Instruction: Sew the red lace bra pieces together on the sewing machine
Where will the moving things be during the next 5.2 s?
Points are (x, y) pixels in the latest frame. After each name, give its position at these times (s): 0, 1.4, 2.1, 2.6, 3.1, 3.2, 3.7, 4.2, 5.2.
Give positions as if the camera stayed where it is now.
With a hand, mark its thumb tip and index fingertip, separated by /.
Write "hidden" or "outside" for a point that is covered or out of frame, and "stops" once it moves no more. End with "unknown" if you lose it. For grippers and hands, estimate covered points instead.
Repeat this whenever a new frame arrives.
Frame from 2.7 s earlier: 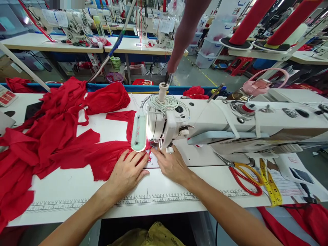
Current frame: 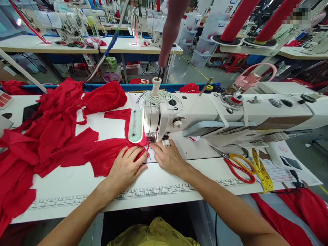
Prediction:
red lace bra piece: (107, 155) (107, 153) (110, 147) (104, 152) (105, 153) stops
right hand: (156, 151)/(150, 145) (161, 150)/(156, 149) (196, 157)/(189, 154) (158, 84)/(170, 72) (179, 164)/(164, 158) (177, 159)/(161, 155) (165, 147)/(155, 144) (163, 149)/(153, 144) (166, 147)/(157, 144)

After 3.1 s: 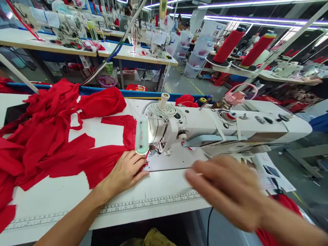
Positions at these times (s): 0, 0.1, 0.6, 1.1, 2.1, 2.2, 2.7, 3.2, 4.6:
right hand: (183, 175)/(168, 169) (179, 169)/(162, 165) (164, 155)/(154, 152) (162, 158)/(153, 152) (165, 156)/(156, 152) (165, 156)/(156, 152) (164, 155)/(156, 153) (166, 155)/(155, 152) (156, 158)/(147, 153)

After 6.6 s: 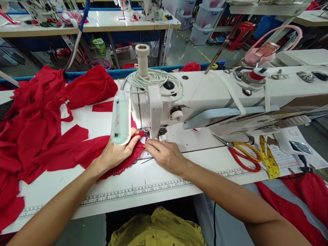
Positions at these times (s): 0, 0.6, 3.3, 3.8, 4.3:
left hand: (137, 135)/(137, 138) (137, 134)/(137, 138) (133, 149)/(139, 152) (132, 149)/(139, 152) (138, 142)/(138, 144)

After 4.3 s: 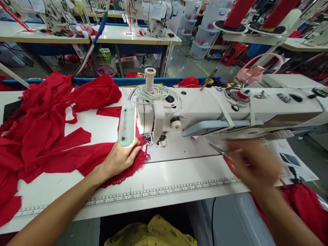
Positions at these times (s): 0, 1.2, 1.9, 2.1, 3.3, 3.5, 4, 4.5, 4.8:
left hand: (139, 146)/(138, 149) (138, 140)/(139, 142) (138, 145)/(137, 148) (138, 148)/(140, 149) (137, 145)/(141, 144) (139, 150)/(145, 150) (142, 153)/(147, 148) (140, 154)/(147, 148) (138, 154)/(146, 148)

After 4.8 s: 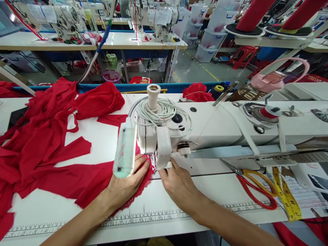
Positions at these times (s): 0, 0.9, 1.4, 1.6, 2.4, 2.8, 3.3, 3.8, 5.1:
red lace bra piece: (95, 180) (97, 166) (97, 174) (96, 170) (99, 169) stops
awl with dusky pink handle: hidden (158, 182) (157, 184) (152, 184) (154, 187) (153, 183) (153, 184) (152, 179) (155, 184)
left hand: (139, 169)/(149, 162) (137, 162)/(147, 159) (142, 165)/(145, 166) (138, 165)/(145, 167) (143, 167)/(146, 167) (138, 160)/(139, 159) (137, 171)/(143, 168) (138, 177)/(144, 169) (138, 169)/(147, 165)
right hand: (170, 171)/(161, 174) (163, 168)/(154, 165) (161, 171)/(150, 168) (158, 172)/(149, 169) (156, 176)/(148, 170) (157, 173)/(148, 167) (154, 174)/(148, 168) (157, 167)/(147, 158) (158, 172)/(150, 166)

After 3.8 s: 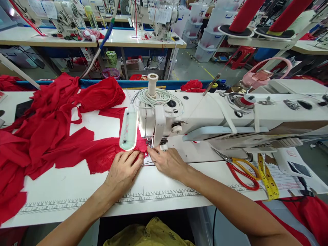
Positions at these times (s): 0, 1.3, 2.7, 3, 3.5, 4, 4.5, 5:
left hand: (138, 162)/(143, 155) (138, 155)/(146, 152) (137, 146)/(138, 151) (136, 146)/(138, 147) (142, 153)/(145, 155) (142, 155)/(147, 156) (138, 146)/(140, 147) (140, 147)/(141, 149)
right hand: (155, 154)/(146, 147) (156, 158)/(149, 153) (158, 160)/(149, 156) (158, 161)/(149, 156) (157, 160)/(149, 156) (159, 161)/(150, 158) (159, 160)/(150, 158) (159, 155)/(149, 150)

